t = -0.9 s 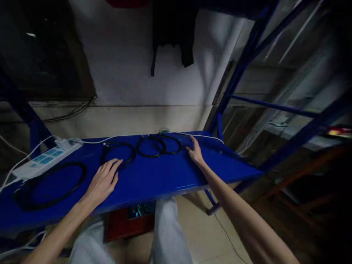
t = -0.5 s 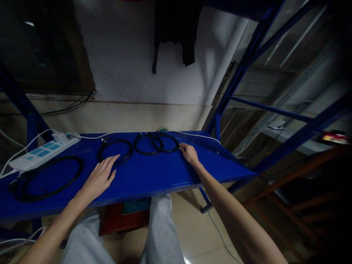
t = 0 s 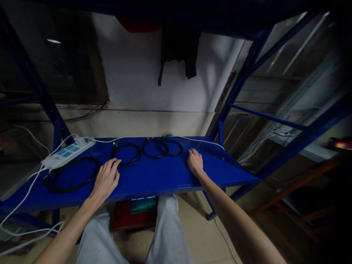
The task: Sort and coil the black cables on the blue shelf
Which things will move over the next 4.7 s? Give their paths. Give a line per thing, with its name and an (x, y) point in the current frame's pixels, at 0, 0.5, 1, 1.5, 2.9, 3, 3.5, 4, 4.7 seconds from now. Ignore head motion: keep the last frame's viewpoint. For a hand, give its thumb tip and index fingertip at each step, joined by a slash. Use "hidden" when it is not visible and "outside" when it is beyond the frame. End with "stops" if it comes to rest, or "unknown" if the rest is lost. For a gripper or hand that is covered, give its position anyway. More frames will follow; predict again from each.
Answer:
large coiled black cable: (73, 175) (76, 172) (88, 152) (128, 154) stops
left hand: (116, 169)/(121, 160) (87, 182)/(86, 181) (89, 148)/(90, 148) (143, 158)/(145, 148) (140, 160)/(135, 162) (139, 160)/(134, 164) (131, 162)/(132, 162) stops
right hand: (191, 155)/(189, 150) (190, 152)/(191, 144) (191, 153)/(191, 147) (192, 155)/(193, 149) (142, 151)/(142, 157) (142, 151)/(142, 158) (144, 156)/(139, 155) (141, 154)/(145, 163) (140, 157)/(141, 162)

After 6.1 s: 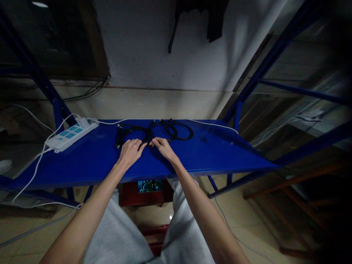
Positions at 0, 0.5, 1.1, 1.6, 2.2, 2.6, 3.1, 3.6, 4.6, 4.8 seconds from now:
right hand: (152, 140)/(150, 145) (153, 140)/(151, 143) (152, 138)/(150, 144) (154, 138)/(154, 141) (152, 136)/(153, 139) (152, 135)/(151, 143) (151, 139)/(151, 142) (150, 142)/(152, 143) (148, 141)/(150, 142) (145, 145)/(146, 142)

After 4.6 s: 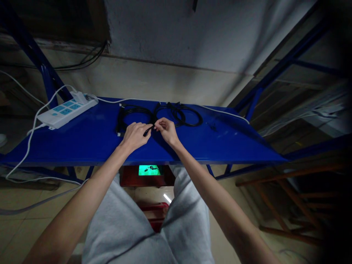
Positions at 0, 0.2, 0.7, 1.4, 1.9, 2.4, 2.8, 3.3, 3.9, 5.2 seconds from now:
large coiled black cable: (136, 121) (135, 121) (136, 122) (136, 121) (135, 121) (136, 122) (135, 121) (135, 120) (135, 122) (108, 86)
left hand: (150, 131)/(152, 127) (150, 131)/(151, 130) (149, 132)/(150, 132) (149, 132)/(150, 132) (149, 132)/(150, 132) (149, 132)/(151, 132) (149, 130)/(149, 131) (149, 126)/(146, 131) (152, 130)/(146, 132) (100, 73)/(94, 100)
right hand: (154, 123)/(156, 125) (152, 128)/(152, 125) (151, 131)/(150, 129) (151, 128)/(152, 131) (152, 129)/(152, 133) (156, 131)/(154, 131) (152, 129)/(152, 131) (150, 132)/(153, 133) (211, 111)/(211, 114) (188, 137)/(181, 126)

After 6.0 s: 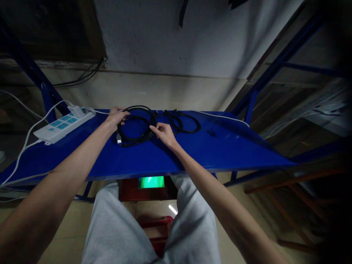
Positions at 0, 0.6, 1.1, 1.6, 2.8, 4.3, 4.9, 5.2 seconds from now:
left hand: (130, 113)/(128, 109) (152, 137)/(152, 131) (149, 136)/(151, 125) (147, 138)/(151, 127) (149, 137)/(151, 131) (150, 136)/(150, 133) (150, 135)/(148, 134) (150, 137)/(147, 134)
right hand: (150, 125)/(158, 132) (155, 124)/(158, 135) (154, 125)/(157, 132) (154, 129)/(158, 134) (157, 130)/(156, 132) (154, 130)/(154, 133) (155, 133)/(152, 133) (157, 130)/(155, 132)

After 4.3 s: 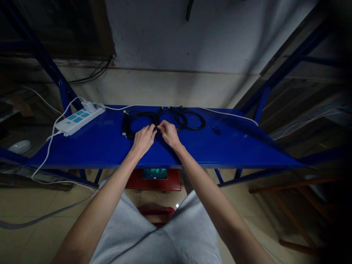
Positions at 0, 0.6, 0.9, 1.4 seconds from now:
right hand: (159, 126)/(159, 129) (160, 129)/(157, 129) (162, 126)/(160, 127) (216, 114)/(211, 116)

